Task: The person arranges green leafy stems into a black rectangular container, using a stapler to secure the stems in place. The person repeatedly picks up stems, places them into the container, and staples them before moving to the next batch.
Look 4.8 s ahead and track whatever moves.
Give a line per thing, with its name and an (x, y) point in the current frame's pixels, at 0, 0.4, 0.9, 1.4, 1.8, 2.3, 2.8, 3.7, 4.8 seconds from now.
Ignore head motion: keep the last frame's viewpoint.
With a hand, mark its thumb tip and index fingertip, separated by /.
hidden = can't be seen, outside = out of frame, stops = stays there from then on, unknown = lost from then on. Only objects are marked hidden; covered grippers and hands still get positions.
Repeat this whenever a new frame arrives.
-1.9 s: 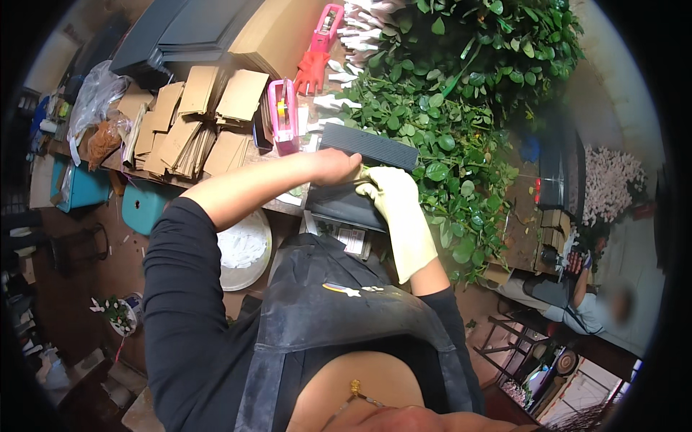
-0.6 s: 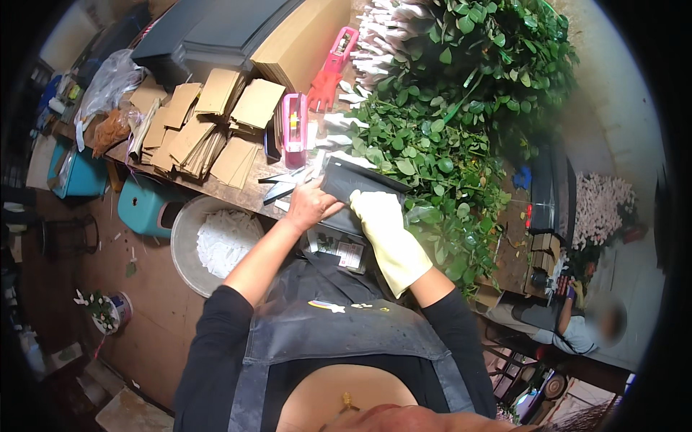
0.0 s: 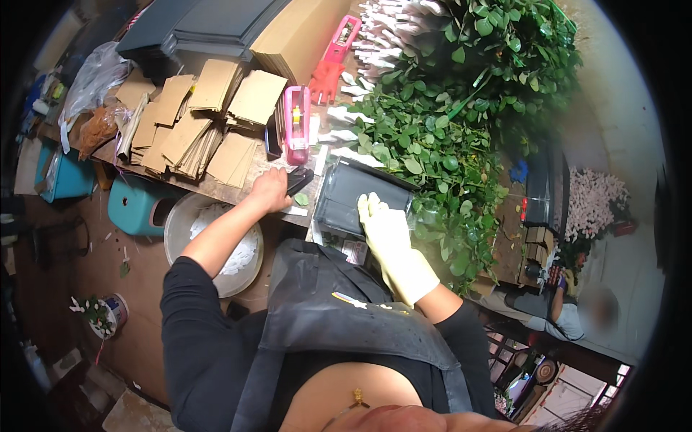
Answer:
black stapler: (299, 180) (312, 192) (314, 197) (306, 223) (303, 213) (314, 186) (324, 162) (433, 220) (428, 241)
left hand: (286, 199)/(281, 175) (285, 209)/(301, 189) (290, 209)/(296, 194) (297, 214)/(299, 204) (297, 200)/(297, 196) (320, 156)/(320, 148) (315, 151)/(316, 147) (364, 230)/(389, 188) (370, 222)/(377, 194)
right hand: (372, 221)/(367, 196) (376, 223)/(369, 198) (375, 225)/(368, 197) (379, 220)/(372, 197) (381, 219)/(371, 195) (377, 222)/(372, 198) (375, 221)/(369, 198) (399, 226)/(409, 214) (406, 258)/(415, 243)

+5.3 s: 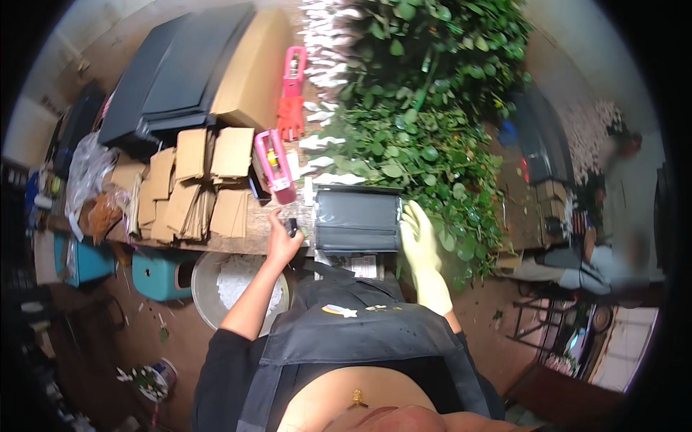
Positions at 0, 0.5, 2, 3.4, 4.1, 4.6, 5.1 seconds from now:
rose bouquet in black corrugated wrap: (359, 220) (356, 220) (356, 220) (356, 220) (356, 220) (353, 208) (403, 242)
left hand: (299, 232)/(279, 209) (279, 175)/(275, 184) (275, 182)/(276, 188) (391, 178)/(398, 162) (306, 226)/(305, 215) (276, 236)/(276, 233) (348, 193)/(383, 207)
right hand: (401, 224)/(410, 203) (392, 244)/(394, 221) (344, 248)/(336, 224) (409, 256)/(397, 261) (387, 263)/(380, 269) (298, 244)/(313, 239) (456, 304)/(447, 294)

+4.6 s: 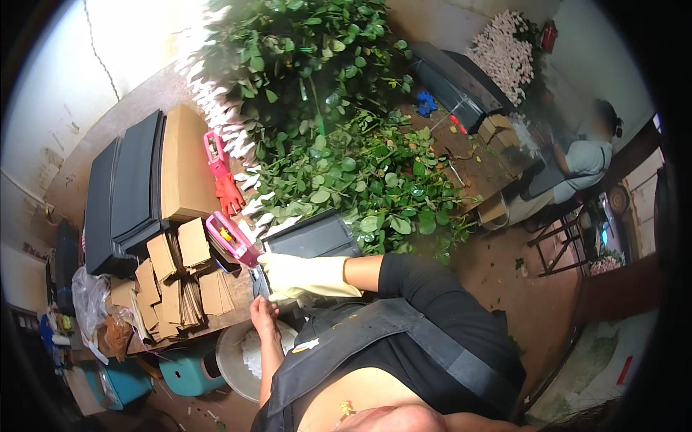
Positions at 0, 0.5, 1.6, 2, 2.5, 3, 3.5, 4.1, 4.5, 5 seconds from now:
rose bouquet in black corrugated wrap: (314, 244) (354, 252) (504, 400) (486, 408) (464, 375) (430, 395) (415, 394) stops
left hand: (262, 296)/(263, 294) (286, 233)/(324, 231) (478, 404)/(507, 382) (473, 404)/(503, 393) (434, 350)/(458, 341) (359, 344)/(370, 339) (336, 357)/(351, 346) (341, 363)/(354, 354) (345, 367)/(355, 357) (445, 375)/(429, 383)
right hand: (277, 294)/(289, 285) (419, 282)/(408, 277) (510, 402)/(516, 384) (493, 409)/(496, 395) (464, 404)/(461, 392) (427, 416)/(422, 414) (413, 410)/(409, 412) (414, 382)/(413, 381) (402, 380)/(399, 378) (401, 423)/(400, 419)

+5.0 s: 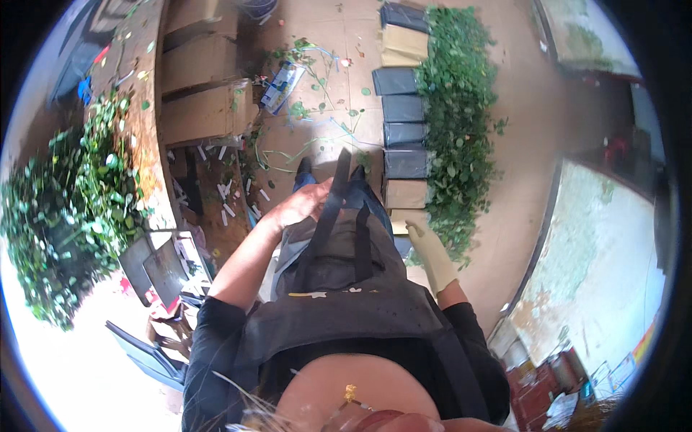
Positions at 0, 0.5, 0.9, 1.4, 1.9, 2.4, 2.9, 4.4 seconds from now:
left hand: (329, 181)/(341, 197) (225, 212)/(234, 199) (199, 243)/(200, 220) (157, 287)/(167, 275) (251, 251)/(244, 227) (264, 215)/(257, 203) (240, 222)/(241, 207) (168, 254)/(159, 256)
right hand: (410, 226)/(408, 220) (289, 225)/(309, 218) (224, 246)/(213, 241) (217, 249)/(211, 231) (167, 207)/(163, 201) (191, 226)/(183, 216) (202, 169)/(194, 159) (244, 139)/(234, 132)

